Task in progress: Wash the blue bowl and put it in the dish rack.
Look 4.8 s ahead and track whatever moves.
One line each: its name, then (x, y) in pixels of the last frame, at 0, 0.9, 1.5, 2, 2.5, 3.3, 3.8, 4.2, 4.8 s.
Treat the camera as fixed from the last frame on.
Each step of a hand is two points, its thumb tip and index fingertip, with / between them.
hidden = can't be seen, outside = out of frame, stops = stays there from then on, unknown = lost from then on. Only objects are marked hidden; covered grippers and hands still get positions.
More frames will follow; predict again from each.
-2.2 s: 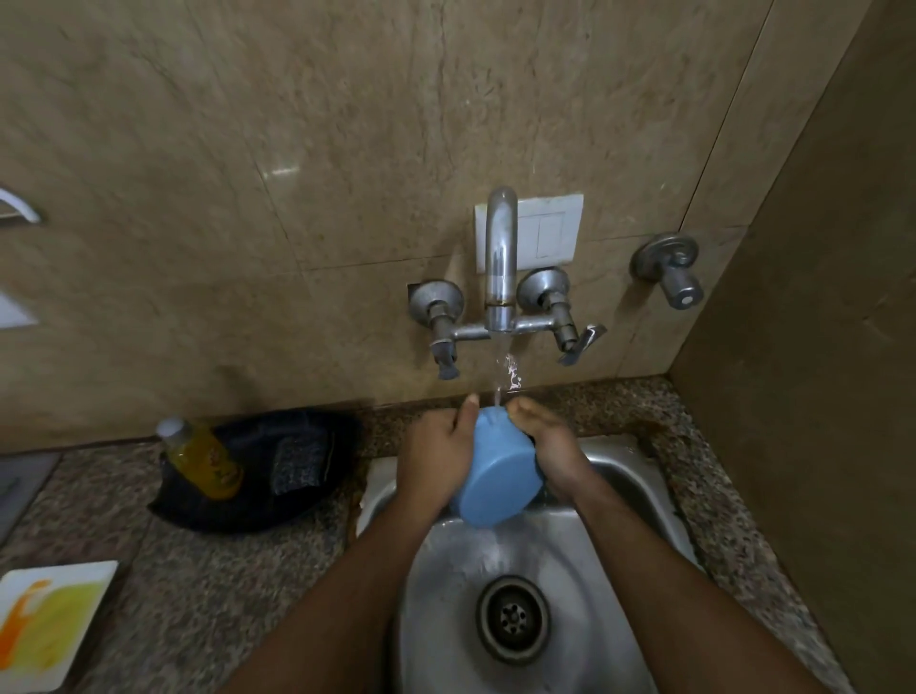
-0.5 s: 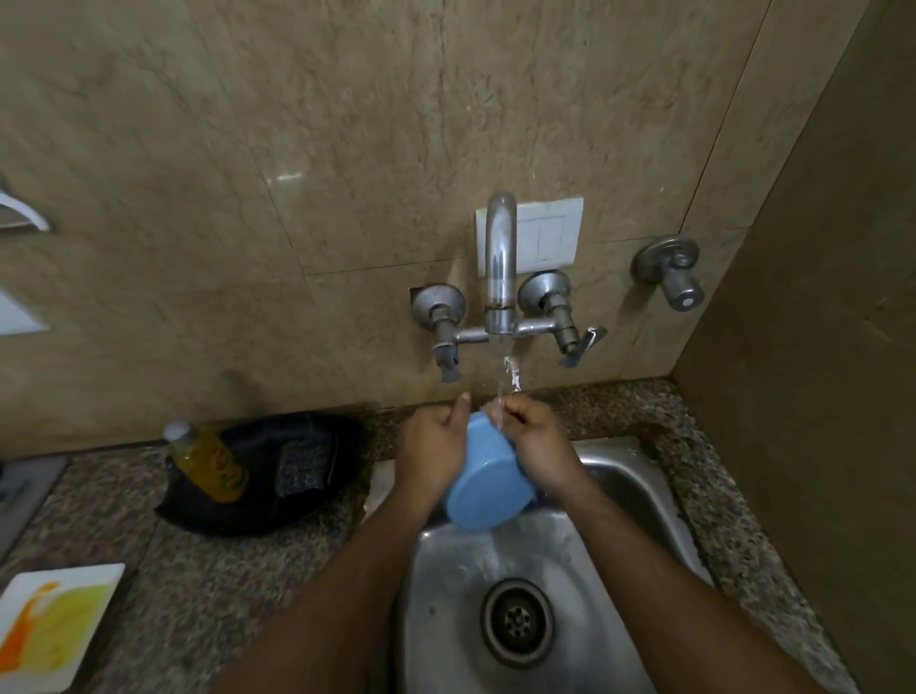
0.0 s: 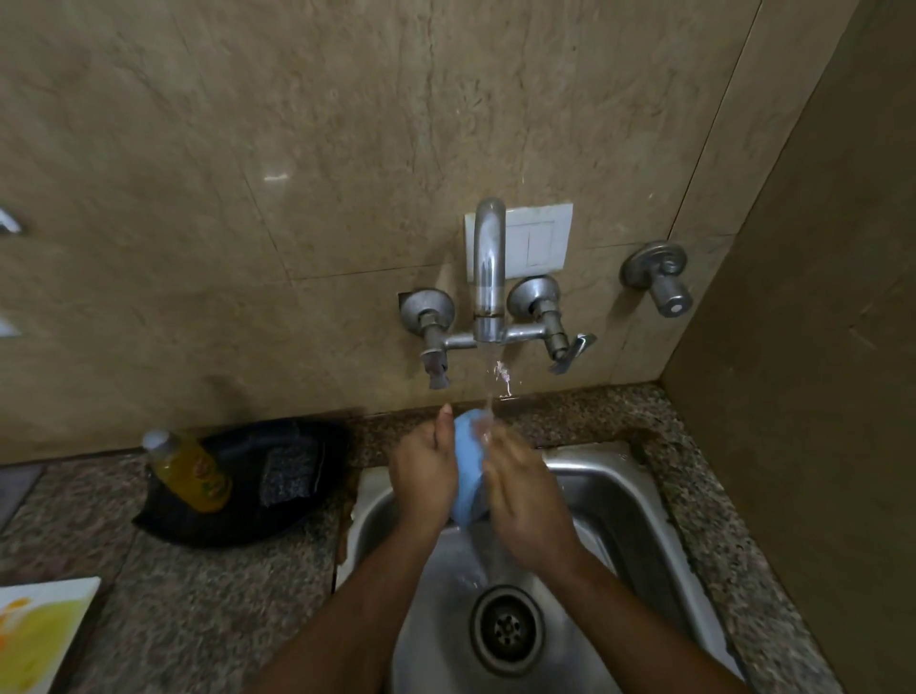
blue plastic bowl: (469, 467) (449, 464) (470, 491) (479, 475) (488, 463) (501, 457) (490, 484) (492, 487) (489, 510)
left hand: (440, 406)/(454, 449) (406, 451)/(443, 443) (437, 473)/(448, 477) (438, 452)/(456, 457) (438, 442)/(462, 440) (463, 442)/(482, 440) (445, 484)/(454, 484) (449, 449)/(473, 469) (453, 477)/(462, 464)
right hand: (486, 458)/(479, 422) (487, 483)/(494, 433) (474, 468)/(497, 413) (496, 496)/(492, 437) (539, 436)/(508, 439) (542, 438)/(506, 444) (537, 423)/(509, 445) (533, 490)/(512, 441) (558, 348)/(564, 357)

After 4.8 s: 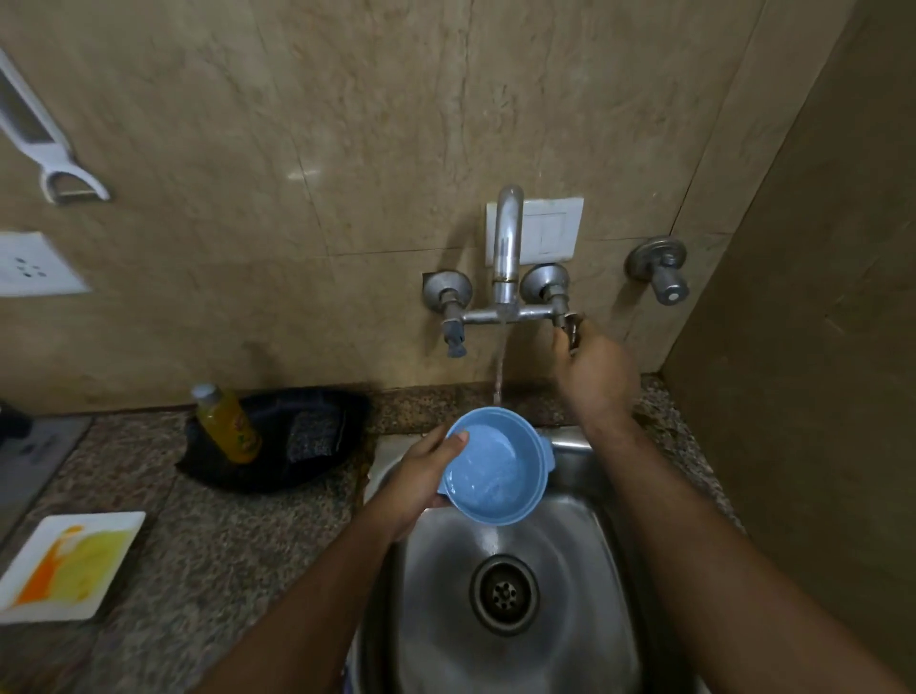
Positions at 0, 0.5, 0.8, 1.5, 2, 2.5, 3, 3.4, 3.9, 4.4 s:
blue plastic bowl: (495, 465) (444, 503) (478, 506) (467, 505) (464, 493) (464, 507) (458, 483) (459, 493) (433, 502) (132, 557)
left hand: (465, 434)/(473, 425) (413, 463)/(429, 474) (438, 482)/(451, 490) (461, 524)/(457, 442) (429, 531)/(447, 459) (428, 541)/(440, 467) (423, 539)/(434, 452) (425, 544)/(424, 461) (405, 563)/(397, 470) (107, 569)/(119, 537)
right hand: (564, 325)/(570, 335) (500, 483)/(491, 464) (435, 552)/(431, 552) (511, 495)/(490, 461) (500, 525)/(492, 442) (485, 535)/(482, 473) (486, 518)/(482, 452) (486, 514)/(482, 453) (471, 524)/(457, 467) (148, 591)/(139, 503)

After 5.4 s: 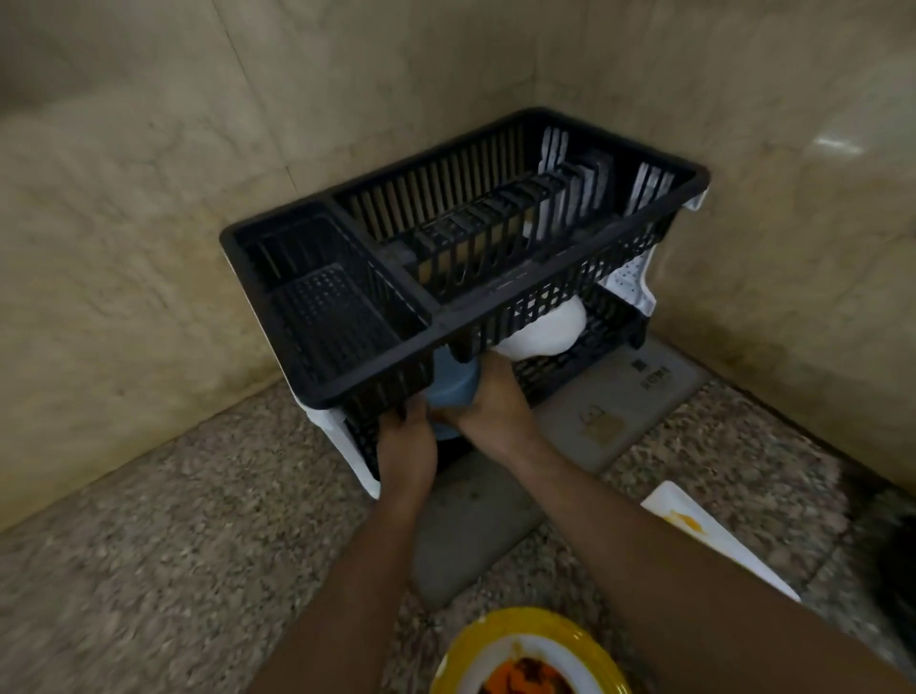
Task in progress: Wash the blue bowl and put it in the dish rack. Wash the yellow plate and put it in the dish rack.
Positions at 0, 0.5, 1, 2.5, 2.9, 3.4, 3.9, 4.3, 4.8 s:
blue plastic bowl: (452, 384) (436, 395) (426, 402) (426, 402) hidden hidden hidden hidden hidden
yellow-rimmed round plate: (528, 668) (528, 668) (528, 668) outside outside outside outside outside hidden
left hand: (410, 391)/(416, 389) (393, 402)/(407, 410) (453, 454)/(452, 443) outside outside unknown
right hand: (434, 407)/(451, 363) (453, 383)/(441, 374) (505, 440)/(483, 424) outside unknown

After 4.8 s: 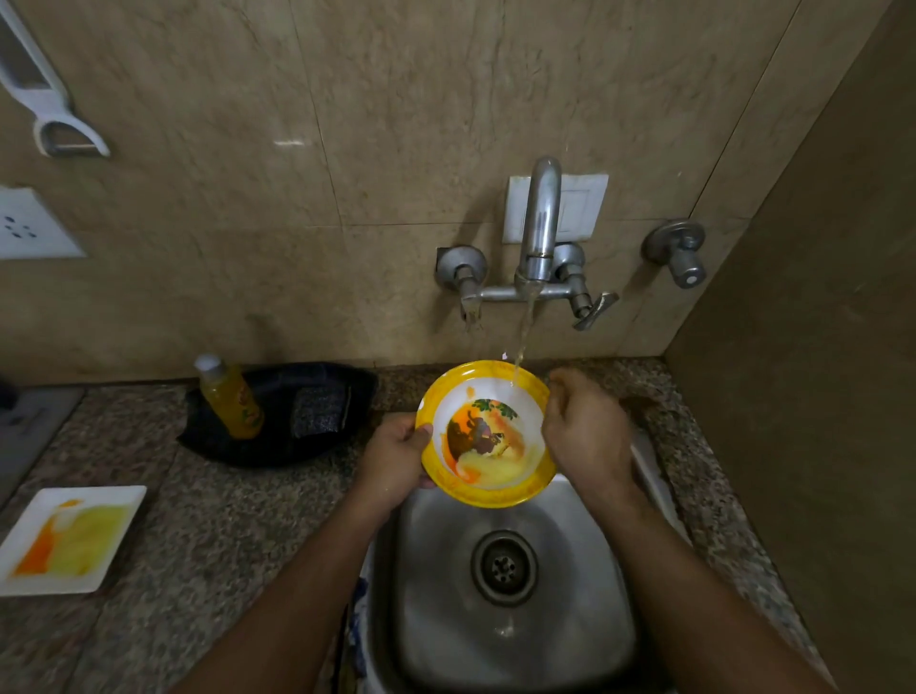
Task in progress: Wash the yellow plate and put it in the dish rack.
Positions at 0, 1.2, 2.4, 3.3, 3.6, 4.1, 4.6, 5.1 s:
yellow-rimmed round plate: (488, 434) (506, 425) (525, 414) (538, 380) (526, 382) (521, 432) (529, 439) (502, 423)
left hand: (429, 422)/(444, 432) (454, 412)/(454, 420) (470, 406)/(477, 414) (487, 378)/(497, 381) (474, 374)/(488, 379) (471, 391)/(477, 396) (490, 386)/(498, 401) (496, 415)/(498, 392)
right hand: (560, 393)/(553, 384) (529, 482)/(508, 457) (484, 434)/(499, 396) (560, 472)/(533, 419) (559, 472)/(533, 419) (504, 486)/(497, 441) (483, 458)/(491, 419) (552, 432)/(523, 440)

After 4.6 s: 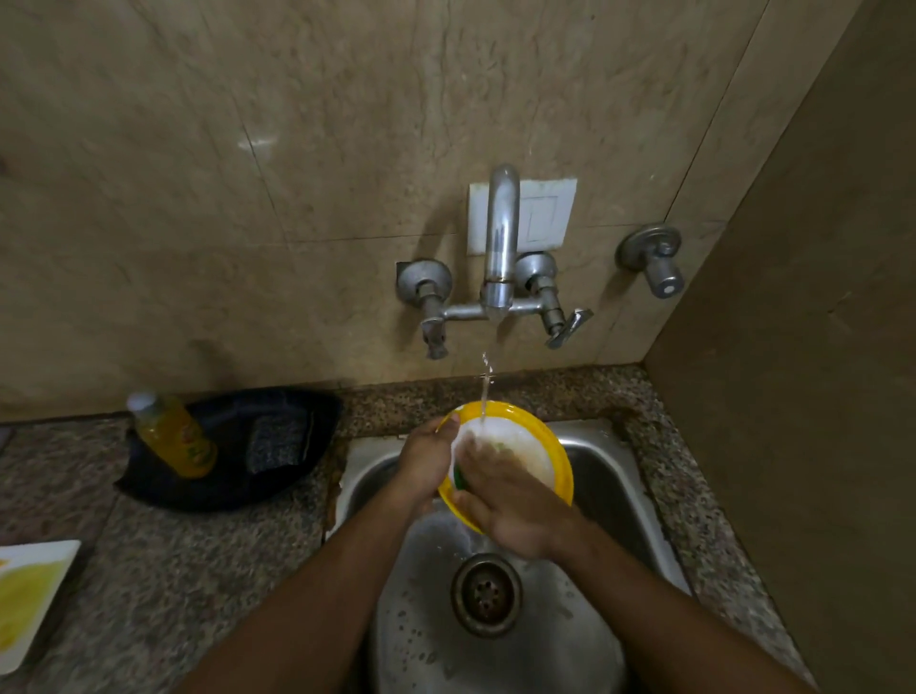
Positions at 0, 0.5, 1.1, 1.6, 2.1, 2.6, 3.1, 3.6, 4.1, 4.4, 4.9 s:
yellow-rimmed round plate: (505, 464) (474, 453) (500, 453) (513, 453) (532, 433) (534, 416) (498, 421) (481, 427) stops
left hand: (461, 410)/(471, 424) (466, 446)/(468, 419) (457, 402)/(468, 410) (463, 405)/(478, 413) (479, 388)/(494, 392) (481, 376)/(495, 378) (450, 377)/(466, 380) (438, 377)/(454, 383) (427, 378)/(445, 389) (434, 378)/(457, 386) (442, 376)/(463, 383)
right hand: (454, 493)/(463, 445) (528, 461)/(497, 470) (439, 497)/(448, 442) (482, 474)/(484, 421) (459, 483)/(469, 423) (468, 473)/(476, 404) (494, 503)/(460, 436) (494, 508)/(453, 469) (468, 503)/(436, 444) (473, 508)/(443, 449) (461, 513)/(437, 442)

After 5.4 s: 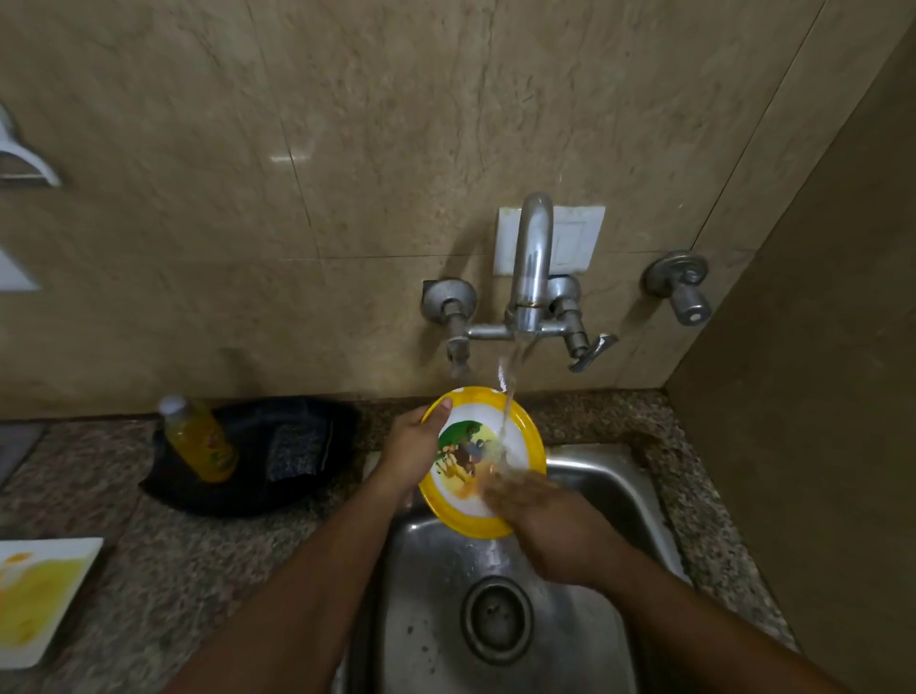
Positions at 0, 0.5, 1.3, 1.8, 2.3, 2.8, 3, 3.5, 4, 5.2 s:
yellow-rimmed round plate: (481, 461) (498, 434) (489, 459) (490, 477) (523, 496) (550, 508) (546, 510) (537, 458) (495, 483) (475, 473)
left hand: (451, 398)/(462, 414) (463, 414)/(472, 421) (454, 414)/(466, 425) (447, 431)/(459, 442) (472, 443)/(486, 459) (497, 448)/(518, 465) (485, 454)/(512, 467) (473, 412)/(494, 435) (479, 446)/(484, 445) (436, 424)/(455, 454)
right hand: (521, 538)/(477, 484) (475, 511)/(457, 472) (512, 528)/(495, 476) (484, 509)/(495, 463) (497, 522)/(478, 487) (590, 470)/(589, 457) (588, 484)/(582, 475) (583, 468)/(577, 435) (525, 510)/(522, 454) (478, 477)/(471, 430)

